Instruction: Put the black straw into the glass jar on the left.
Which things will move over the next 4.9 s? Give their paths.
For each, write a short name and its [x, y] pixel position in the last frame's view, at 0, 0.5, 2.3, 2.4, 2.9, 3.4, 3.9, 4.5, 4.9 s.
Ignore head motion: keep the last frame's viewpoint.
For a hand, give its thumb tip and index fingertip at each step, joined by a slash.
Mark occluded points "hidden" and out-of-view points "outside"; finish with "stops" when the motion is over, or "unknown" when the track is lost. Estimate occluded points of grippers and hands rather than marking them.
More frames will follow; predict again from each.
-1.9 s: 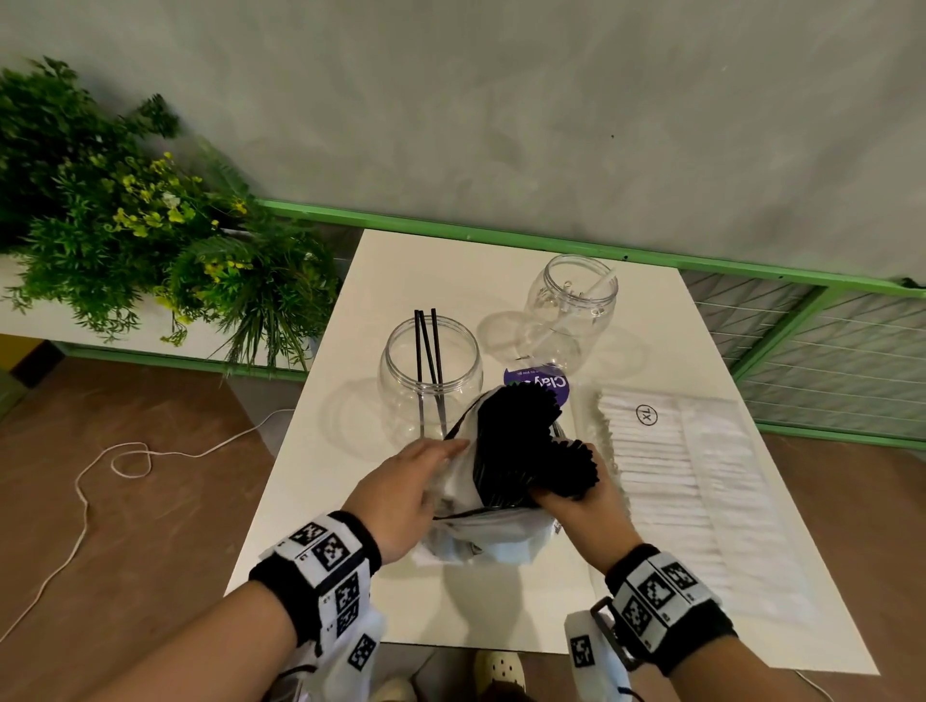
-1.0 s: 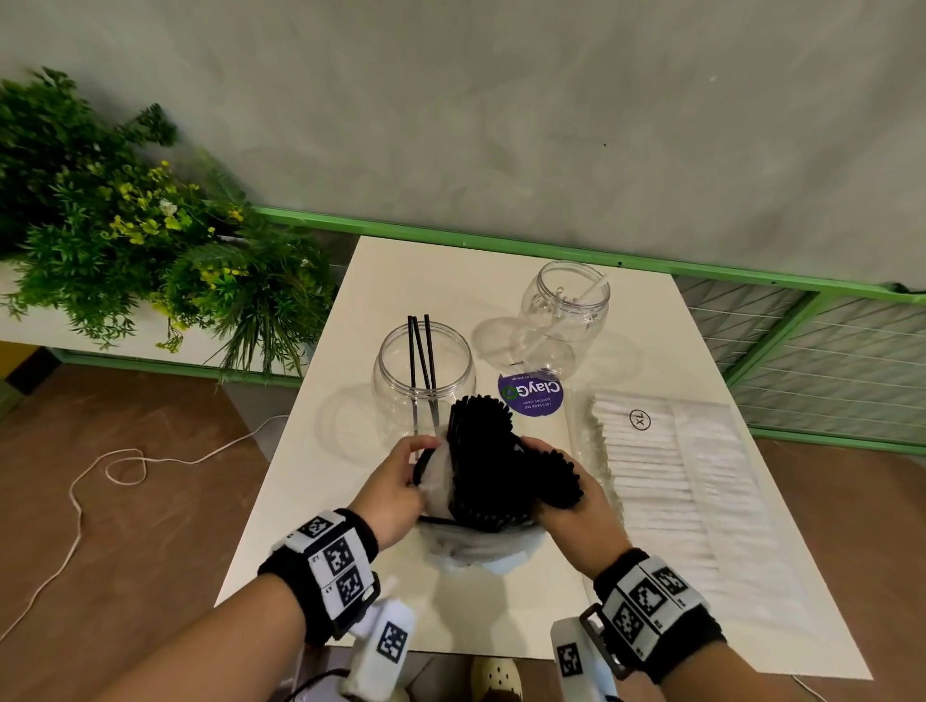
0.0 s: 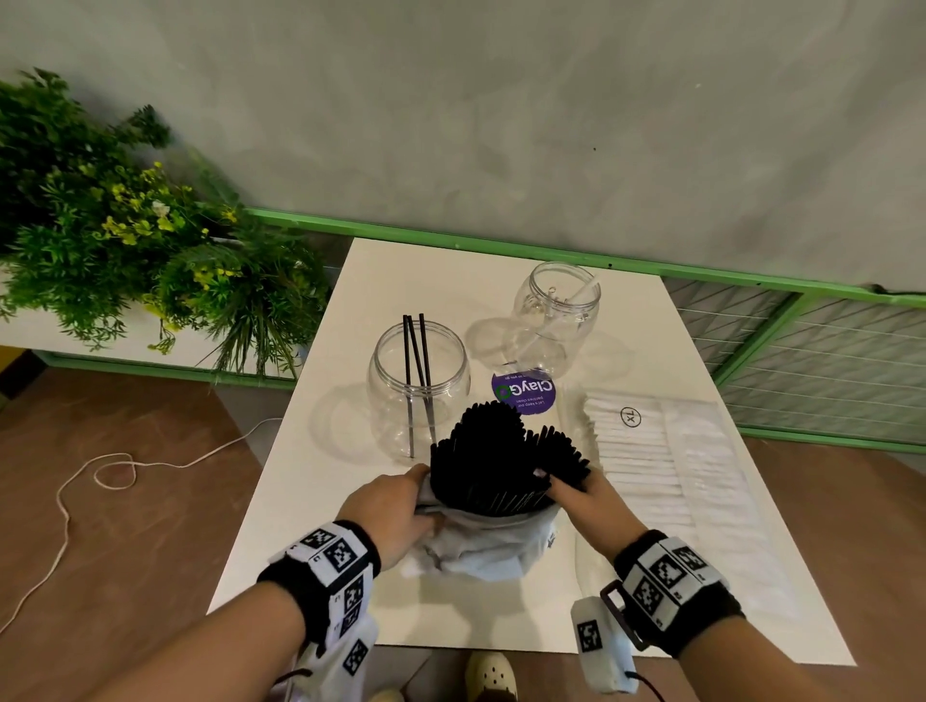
plastic bag of black straws: [489, 498] [480, 494] [493, 484] [488, 487] [382, 487] [338, 462] [342, 472] [347, 465] [344, 465]
left hand: [433, 514]/[434, 475] [417, 506]/[422, 516] [484, 542]/[451, 490] [480, 536]/[445, 482] [365, 524]/[344, 454] [317, 488]/[305, 433] [321, 495]/[308, 445] [318, 469]/[300, 436] [315, 470]/[301, 436]
right hand: [529, 476]/[522, 464] [485, 516]/[531, 432] [506, 547]/[513, 415] [502, 541]/[509, 413] [399, 520]/[399, 459] [346, 484]/[354, 424] [365, 478]/[372, 445] [375, 365]/[378, 361] [376, 370]/[381, 361]

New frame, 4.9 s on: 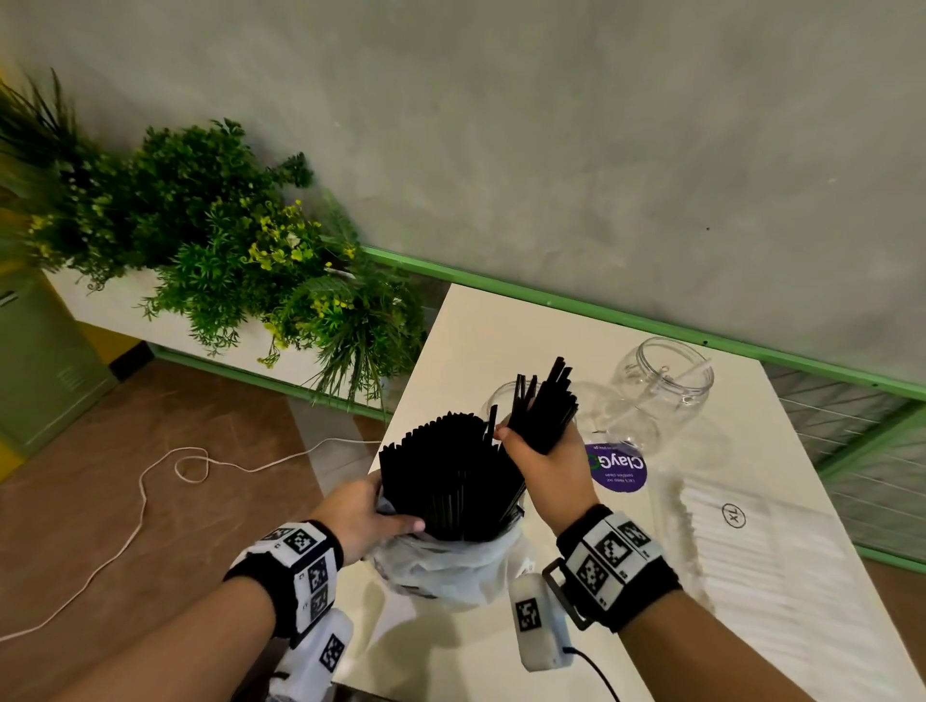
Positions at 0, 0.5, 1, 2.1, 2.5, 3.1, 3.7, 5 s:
bunch of black straws: [532, 436] [538, 431] [576, 397] [560, 423] [555, 432] [546, 436] [539, 439] [537, 431]
left hand: [424, 519]/[410, 480] [425, 521]/[411, 477] [422, 529]/[410, 481] [405, 531]/[392, 529] [402, 535]/[395, 525] [401, 536]/[396, 529] [406, 535]/[401, 520] [406, 532]/[401, 522]
right hand: [503, 432]/[508, 423] [518, 408]/[541, 386] [575, 355]/[600, 327] [558, 392]/[572, 380] [554, 395]/[565, 394] [556, 399]/[583, 342] [526, 383]/[539, 350] [548, 373]/[544, 374]

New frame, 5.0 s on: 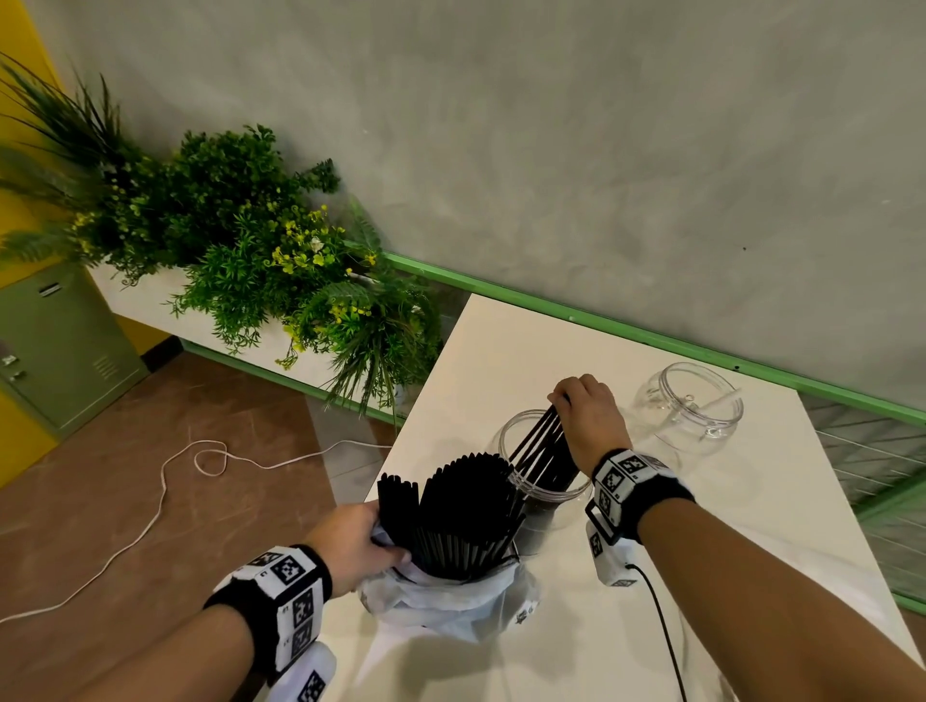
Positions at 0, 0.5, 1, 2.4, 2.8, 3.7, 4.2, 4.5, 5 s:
plastic bag of black straws: [453, 551] [450, 551] [443, 557] [459, 561] [464, 567] [467, 557] stops
bunch of black straws: hidden hidden hidden [519, 549] [551, 508] [564, 467] [624, 453] [639, 400] [580, 437]
left hand: [403, 555]/[397, 545] [404, 553]/[399, 542] [421, 600]/[414, 544] [443, 589]/[432, 538] [456, 590]/[442, 524] [453, 589]/[438, 522] [455, 587]/[436, 526] [456, 588]/[434, 529] [451, 579]/[433, 525]
right hand: [561, 397]/[558, 396] [562, 449]/[556, 423] [436, 590]/[478, 489] [476, 553]/[501, 537] [540, 461]/[558, 452] [581, 387]/[601, 363] [680, 363]/[709, 345] [716, 346]/[762, 326] [608, 399]/[629, 383]

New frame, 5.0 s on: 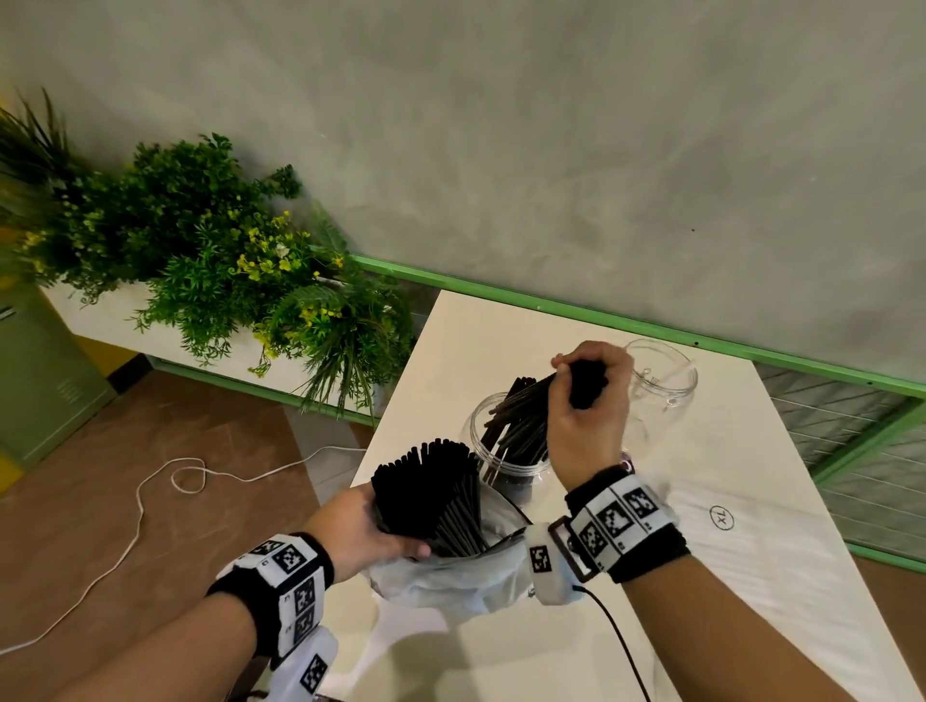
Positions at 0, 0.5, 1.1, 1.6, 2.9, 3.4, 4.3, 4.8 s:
bunch of black straws: [540, 408] [519, 433] [517, 428] [517, 428] hidden hidden hidden hidden
left hand: [430, 555]/[410, 507] [426, 559]/[411, 512] [428, 550]/[410, 510] [428, 546]/[409, 504] [422, 550]/[407, 510] [422, 553]/[411, 514] [423, 550]/[411, 512] [415, 541]/[408, 511]
right hand: [563, 371]/[578, 353] [510, 418]/[507, 401] [542, 397]/[529, 387] [554, 418]/[543, 385] [513, 387]/[526, 380] [517, 377]/[516, 377] [516, 394]/[513, 372] [434, 571]/[485, 440]

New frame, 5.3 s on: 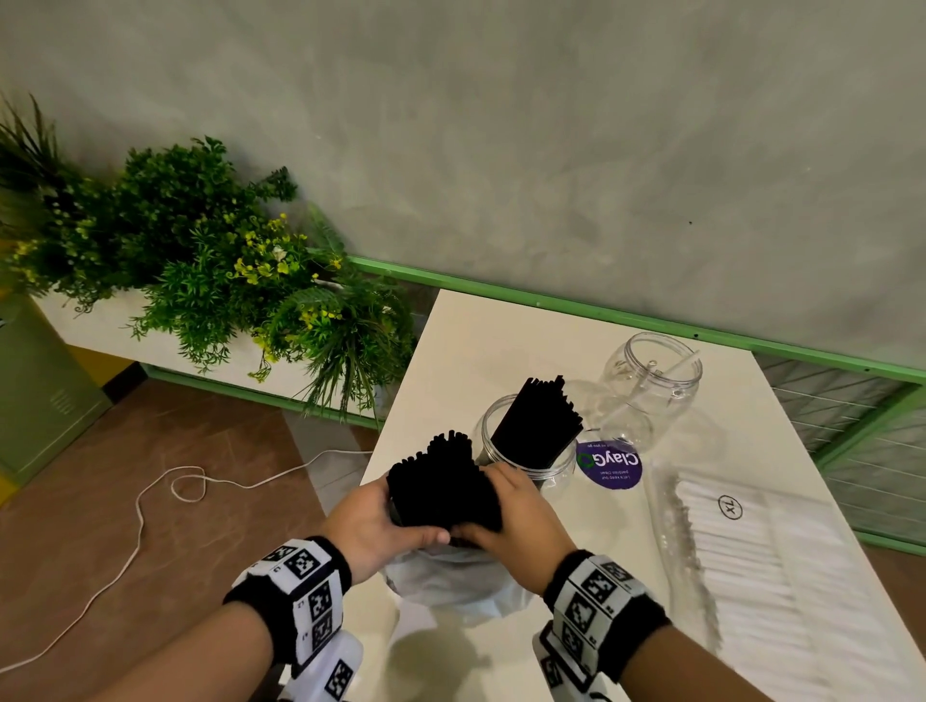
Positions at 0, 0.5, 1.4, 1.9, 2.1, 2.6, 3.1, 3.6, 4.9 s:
bunch of black straws: hidden [487, 503] [514, 469] [529, 420] [553, 411] [578, 401] [579, 392] [550, 404] [530, 426]
left hand: [450, 543]/[426, 494] [437, 533]/[413, 490] [437, 537]/[414, 493] [440, 533]/[420, 490] [444, 533]/[421, 487] [441, 529]/[417, 480] stops
right hand: [454, 526]/[466, 473] [456, 518]/[469, 482] [507, 443]/[514, 395] [540, 360]/[547, 313] [575, 339]/[601, 291] [624, 328]/[664, 292] [625, 351]/[655, 321] [573, 360]/[596, 332] [577, 422]/[562, 402]

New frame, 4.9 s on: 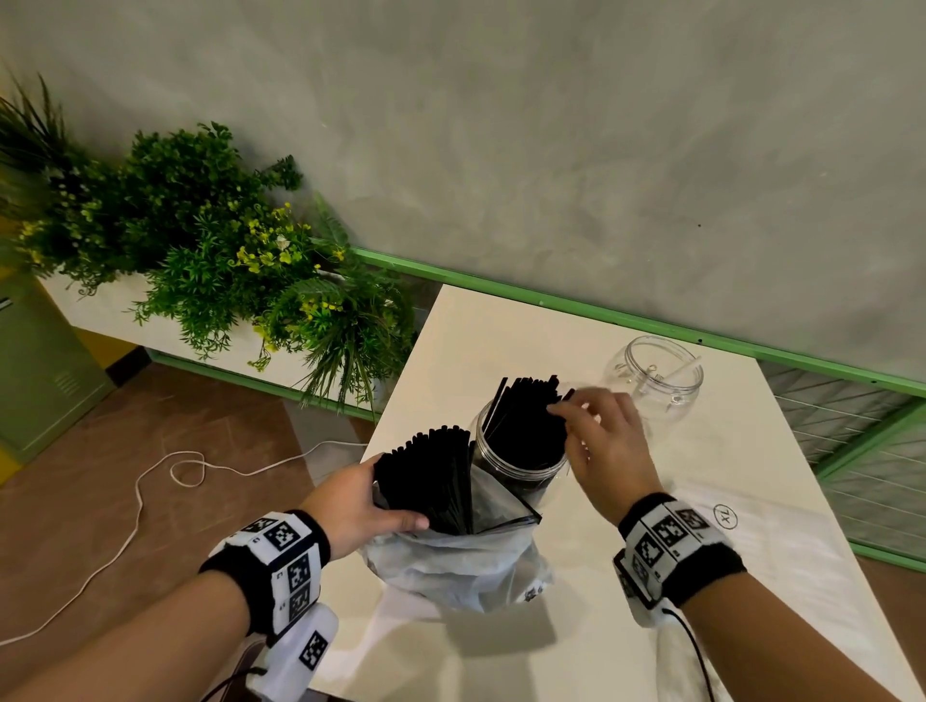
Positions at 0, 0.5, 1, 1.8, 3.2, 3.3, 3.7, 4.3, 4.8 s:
plastic bag of black straws: [451, 524] [452, 525] [451, 524] [446, 524] [428, 523] [426, 525] [421, 530] [431, 526] [440, 527]
bunch of black straws: hidden hidden hidden hidden hidden hidden [475, 487] [489, 466] [537, 399]
left hand: [432, 523]/[413, 477] [437, 525]/[415, 478] [432, 522]/[412, 477] [431, 525]/[409, 481] [429, 528]/[408, 481] [428, 531]/[403, 483] [415, 527]/[394, 487] [431, 524]/[409, 474] [428, 521]/[408, 475]
right hand: [571, 426]/[556, 405] [504, 373]/[515, 358] [557, 409]/[554, 378] [492, 380]/[516, 377] [425, 539]/[443, 452] [423, 536]/[441, 475] [437, 498]/[452, 474] [475, 454]/[487, 398] [569, 328]/[587, 258]

